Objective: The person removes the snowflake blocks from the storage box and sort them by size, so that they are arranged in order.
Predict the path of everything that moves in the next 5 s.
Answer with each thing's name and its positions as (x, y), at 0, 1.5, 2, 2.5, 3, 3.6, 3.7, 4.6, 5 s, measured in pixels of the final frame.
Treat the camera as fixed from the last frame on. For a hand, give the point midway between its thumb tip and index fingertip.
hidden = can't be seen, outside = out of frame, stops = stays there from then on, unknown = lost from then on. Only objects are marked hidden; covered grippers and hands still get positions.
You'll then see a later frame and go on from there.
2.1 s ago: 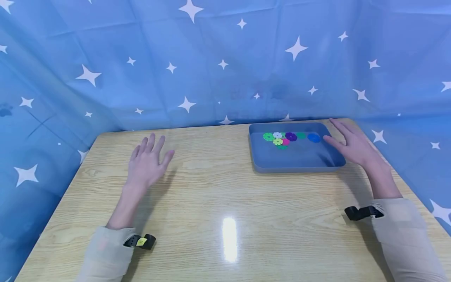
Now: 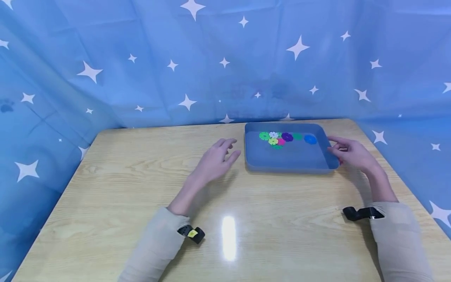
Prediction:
small yellow snowflake block: (273, 141) (270, 142) (271, 146) (272, 139) (259, 132) (231, 134) (230, 136) (232, 142) (231, 144)
left hand: (244, 146) (277, 142) (279, 145) (277, 139) (266, 130) (236, 131) (235, 134) (235, 139) (234, 141)

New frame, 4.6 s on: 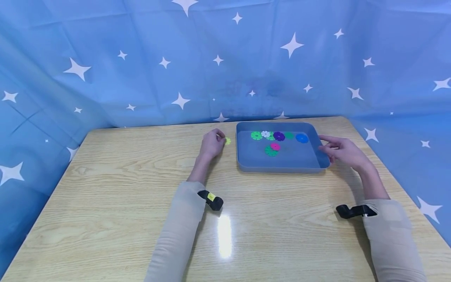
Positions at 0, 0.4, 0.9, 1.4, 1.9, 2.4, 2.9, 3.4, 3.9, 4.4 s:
small pink snowflake block: (275, 146) (275, 146) (275, 146) (275, 146) (275, 146) (276, 147) (277, 147) (276, 142) (258, 135) (225, 133)
left hand: (229, 138) (229, 140) (238, 132) (265, 136) (281, 144) (283, 143) (283, 147) (280, 141) (262, 133) (229, 132)

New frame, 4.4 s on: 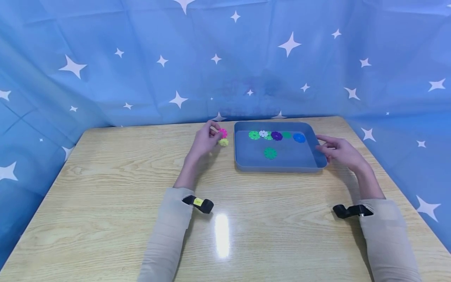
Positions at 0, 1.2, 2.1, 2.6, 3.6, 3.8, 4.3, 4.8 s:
small pink snowflake block: (223, 133) (215, 142) stops
left hand: (226, 132) (218, 139) (244, 130) (264, 137) (270, 134) (272, 136) (274, 134) (268, 131)

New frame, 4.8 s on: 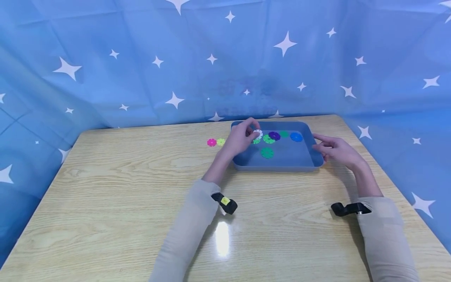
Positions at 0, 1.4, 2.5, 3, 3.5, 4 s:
small white snowflake block: (258, 135) (200, 141) stops
left hand: (265, 131) (205, 138) (214, 132) (244, 133) (269, 139) (286, 137)

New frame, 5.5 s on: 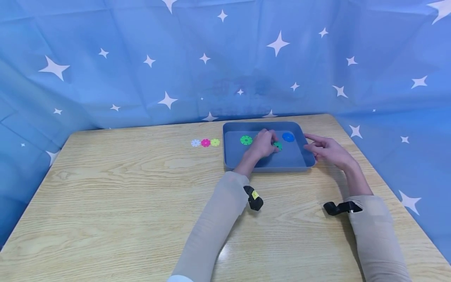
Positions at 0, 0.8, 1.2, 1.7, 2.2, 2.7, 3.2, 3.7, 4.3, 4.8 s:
small dark green snowflake block: (278, 146) (273, 138) (240, 132) (198, 137) (185, 142) stops
left hand: (284, 146) (278, 135) (246, 129) (202, 134) (189, 139) (188, 139) (211, 134) (241, 141) (264, 149) (266, 152)

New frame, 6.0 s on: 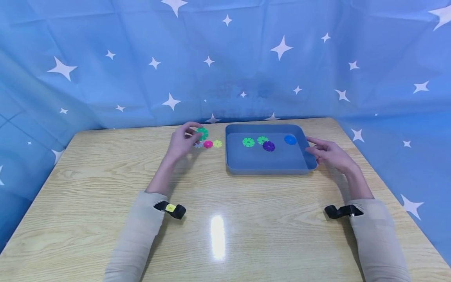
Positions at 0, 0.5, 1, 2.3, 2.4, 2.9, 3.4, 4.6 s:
large dark green snowflake block: (202, 134) (174, 143) (177, 145) stops
large light green snowflake block: (248, 143) (248, 143) (248, 143) (248, 143) (248, 143) (248, 143) (250, 143) (240, 134)
left hand: (207, 131) (180, 139) (179, 141) (224, 135) (233, 136) (255, 140) (256, 141) (247, 130)

